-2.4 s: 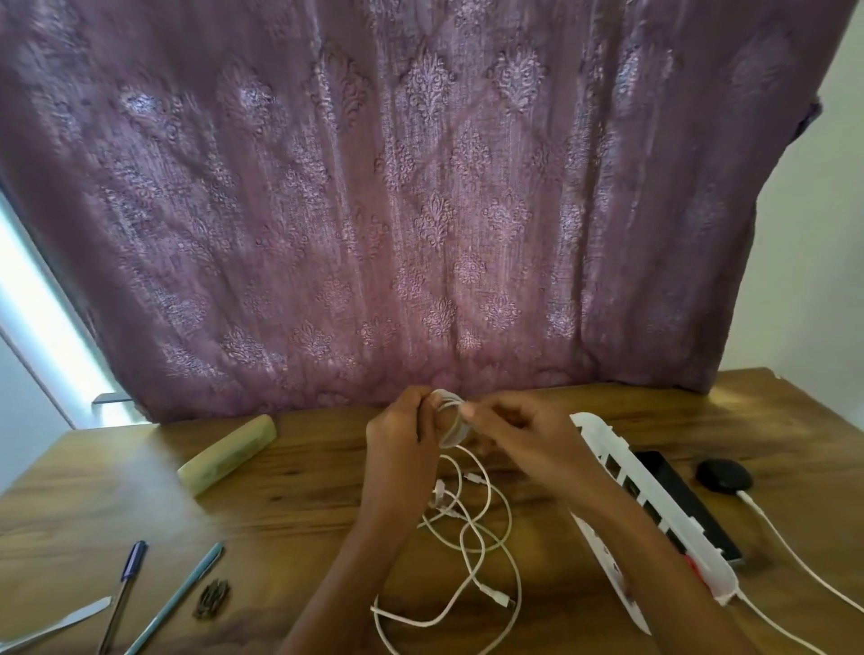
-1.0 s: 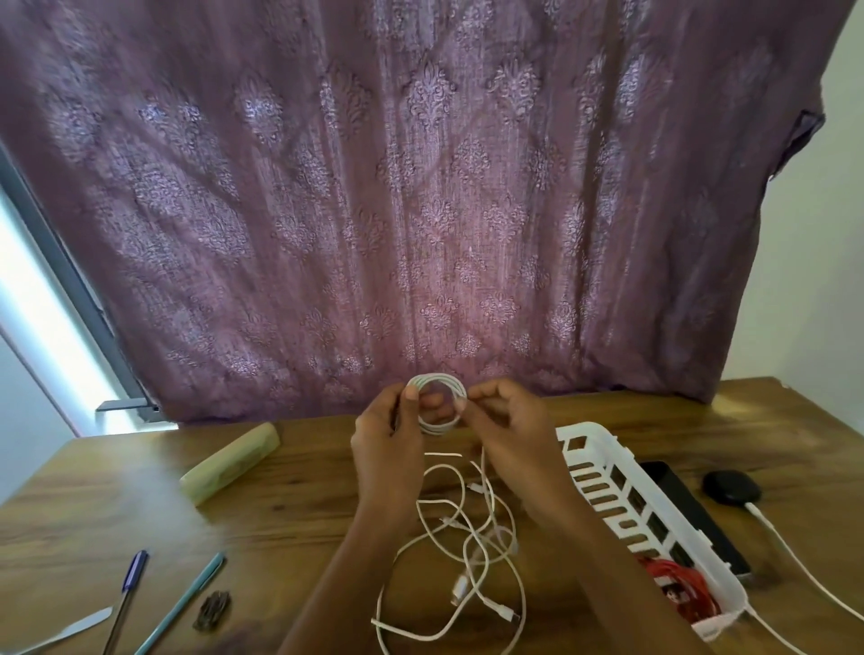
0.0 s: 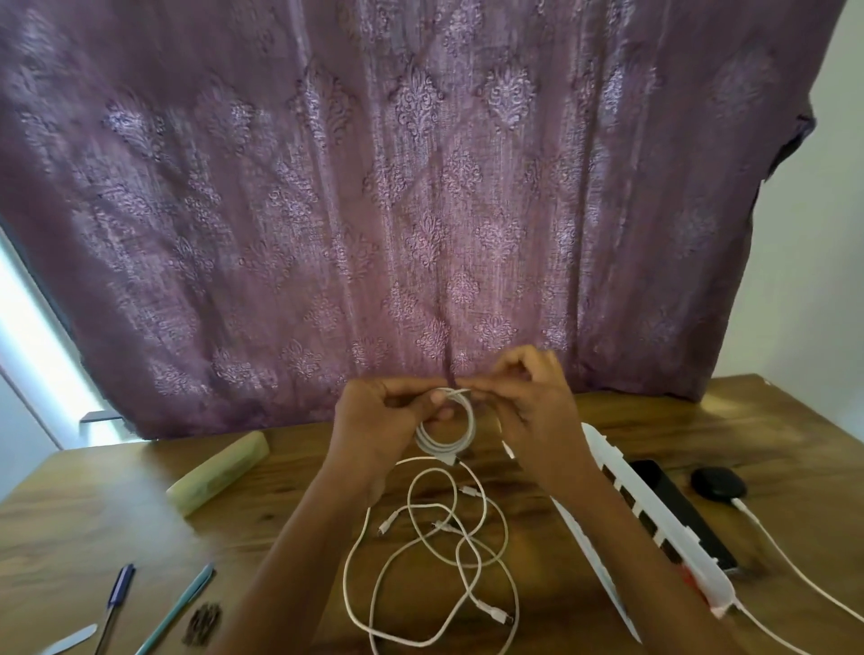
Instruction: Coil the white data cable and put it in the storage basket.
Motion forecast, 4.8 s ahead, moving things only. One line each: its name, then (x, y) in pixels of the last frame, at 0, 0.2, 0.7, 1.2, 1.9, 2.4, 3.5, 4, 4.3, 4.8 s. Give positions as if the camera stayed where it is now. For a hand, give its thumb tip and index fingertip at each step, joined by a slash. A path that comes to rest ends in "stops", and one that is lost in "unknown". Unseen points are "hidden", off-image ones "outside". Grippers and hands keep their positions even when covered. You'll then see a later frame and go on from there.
thin white data cable: (445, 421) (453, 416) (453, 410) (452, 404) (452, 403) (450, 405) (465, 445) (457, 451) (453, 438) (463, 439)
left hand: (443, 397)/(450, 381) (445, 395)/(451, 381) (436, 388)/(443, 374) (433, 383)/(445, 371) (423, 382)/(424, 357) (426, 398)/(440, 372) (478, 438)/(487, 412) (452, 414)/(460, 406) (446, 406)/(449, 395) (443, 410)/(462, 396)
right hand: (484, 384)/(459, 371) (477, 392)/(466, 379) (459, 414)/(473, 377) (455, 414)/(475, 386) (491, 390)/(498, 410) (507, 397)/(498, 413) (483, 416)/(467, 426) (479, 415)/(469, 416) (470, 418)/(453, 421) (468, 442)/(480, 418)

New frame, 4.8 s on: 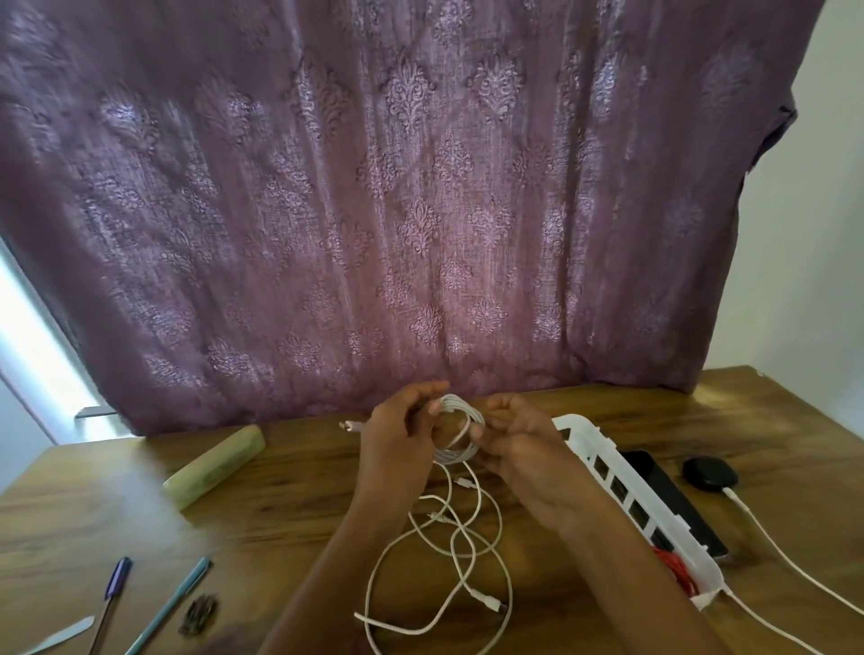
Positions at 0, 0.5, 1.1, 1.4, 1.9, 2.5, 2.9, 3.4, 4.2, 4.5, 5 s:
thin white data cable: (456, 429) (460, 424) (464, 409) (449, 411) (455, 415) (446, 410) (458, 441) (455, 434) (459, 434) (452, 435) (455, 429)
left hand: (436, 401)/(455, 387) (440, 414)/(463, 399) (432, 399)/(438, 379) (419, 399)/(428, 377) (428, 401)/(434, 384) (424, 407)/(437, 389) (449, 423)/(457, 393) (442, 407)/(455, 400) (438, 403)/(451, 393) (428, 406)/(439, 396) (429, 398)/(437, 387)
right hand: (461, 433)/(473, 408) (467, 423)/(496, 423) (484, 409)/(476, 409) (471, 417)/(458, 423) (494, 381)/(491, 414) (481, 392)/(468, 391) (474, 411)/(463, 411) (483, 407)/(479, 397) (452, 449)/(444, 436) (445, 444)/(455, 421) (472, 414)/(451, 404)

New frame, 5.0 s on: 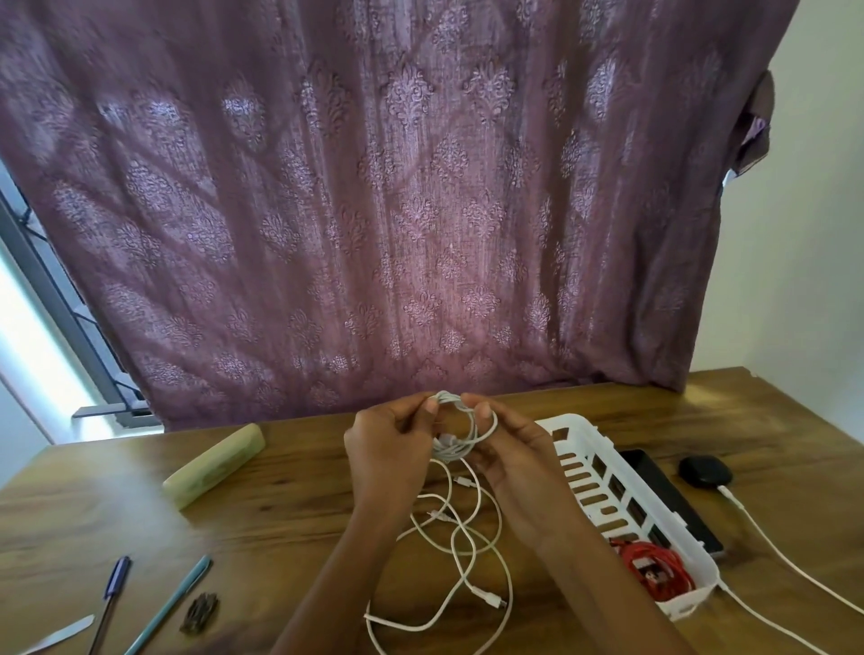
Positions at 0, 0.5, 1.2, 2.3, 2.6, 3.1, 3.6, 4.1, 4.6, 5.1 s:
thin white data cable: (458, 425) (450, 415) (457, 415) (455, 422) (459, 422) (459, 416) (460, 435) (518, 481) (610, 479) (604, 530)
left hand: (432, 396)/(439, 385) (422, 388)/(433, 380) (436, 409)/(449, 402) (426, 420)/(436, 408) (432, 421)/(449, 410) (440, 418)/(444, 407) (442, 424)/(442, 415) (508, 473)/(507, 457) (580, 481)/(558, 458) (587, 487)/(564, 479)
right hand: (475, 411)/(454, 401) (464, 420)/(454, 423) (484, 405)/(461, 414) (464, 428)/(452, 423) (470, 423)/(458, 421) (478, 419)/(469, 417) (474, 433)/(469, 415) (544, 475)/(541, 466) (617, 463)/(613, 458) (593, 495)/(583, 490)

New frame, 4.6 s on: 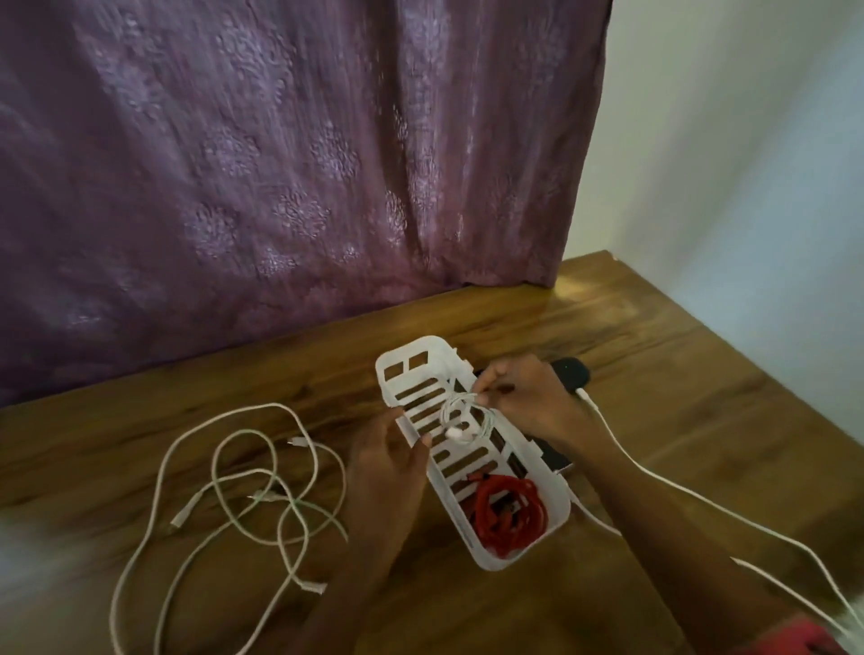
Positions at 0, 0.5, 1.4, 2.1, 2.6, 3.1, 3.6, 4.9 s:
thin white data cable: (466, 419) (463, 468) hidden (465, 473) stops
thick white data cable: (223, 520) (223, 520) (223, 520) (224, 535) (198, 536) (184, 476) (37, 477) (142, 418)
left hand: (430, 431)/(407, 404) (436, 440)/(416, 425) (360, 497)/(347, 475) (166, 636)/(168, 605) (150, 582)/(165, 616) outside/(8, 531) (55, 490)/(47, 475) outside
right hand: (474, 398)/(469, 393) (451, 433)/(441, 427) (406, 437)/(398, 414) (270, 607)/(250, 585) (224, 543)/(209, 529) (236, 469)/(235, 460) (82, 425)/(71, 416) (111, 418)/(95, 416)

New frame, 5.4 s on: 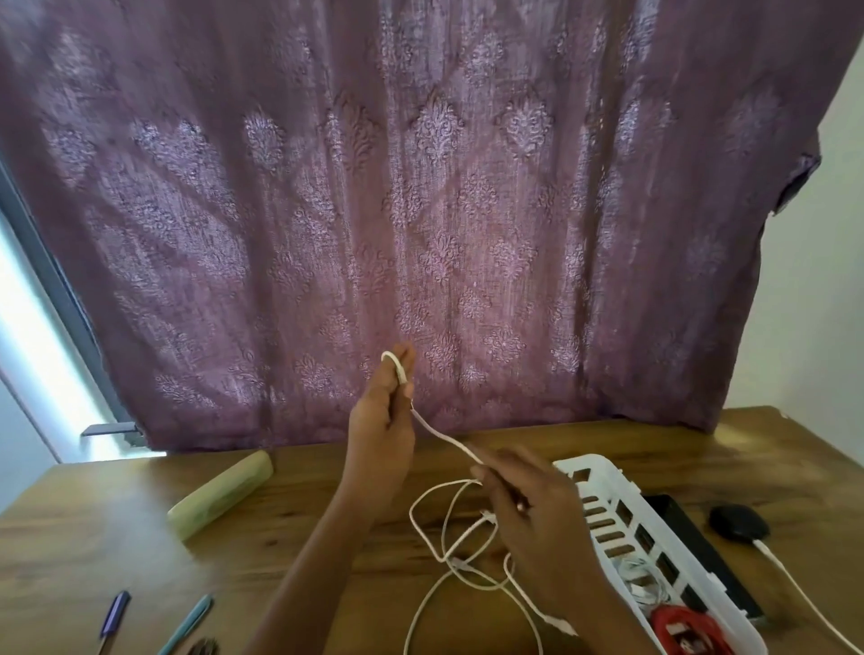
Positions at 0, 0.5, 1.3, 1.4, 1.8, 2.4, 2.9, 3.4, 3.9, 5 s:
thick white data cable: (452, 452) (476, 437) (419, 388) (408, 402) (405, 417) (464, 404) (424, 374) (360, 387) (446, 436) (400, 423)
left hand: (407, 385)/(409, 345) (464, 414)/(508, 403) (390, 353)/(411, 343) (381, 359)/(401, 348) (401, 388)/(419, 380) (458, 388)/(504, 398) (417, 344)/(451, 350) (361, 367)/(379, 359) (440, 431)/(473, 443) (404, 403)/(419, 419)
right hand: (476, 466)/(459, 445) (497, 350)/(484, 335) (456, 463)/(448, 422) (451, 506)/(445, 439) (475, 491)/(460, 464) (489, 353)/(461, 332) (435, 432)/(425, 406) (447, 526)/(436, 495) (507, 372)/(492, 350) (446, 462)/(445, 455)

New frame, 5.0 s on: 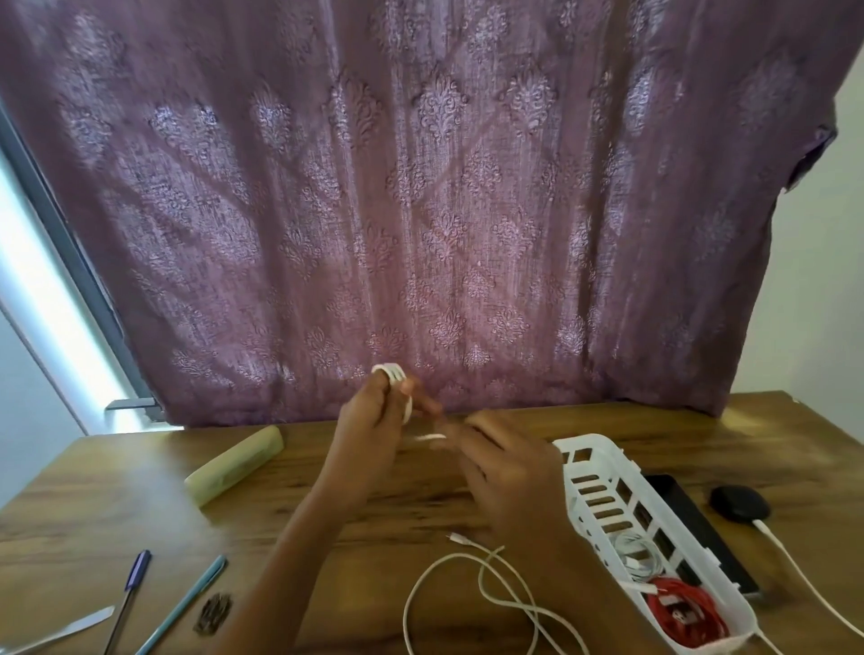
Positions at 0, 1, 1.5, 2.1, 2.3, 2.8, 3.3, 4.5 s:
thick white data cable: (398, 393) (449, 422) (447, 428) (446, 425) (447, 427) (429, 419) (456, 429) (468, 418)
left hand: (402, 375)/(417, 391) (441, 388)/(458, 384) (428, 385)/(436, 410) (433, 386)/(439, 399) (430, 392)/(448, 400) (408, 384)/(418, 410) (431, 394)/(442, 423) (438, 387)/(474, 401)
right hand: (441, 430)/(441, 424) (453, 377)/(437, 401) (453, 401)/(448, 399) (450, 430)/(439, 425) (452, 435)/(433, 420) (463, 410)/(464, 418) (500, 377)/(502, 413) (499, 408)/(464, 412)

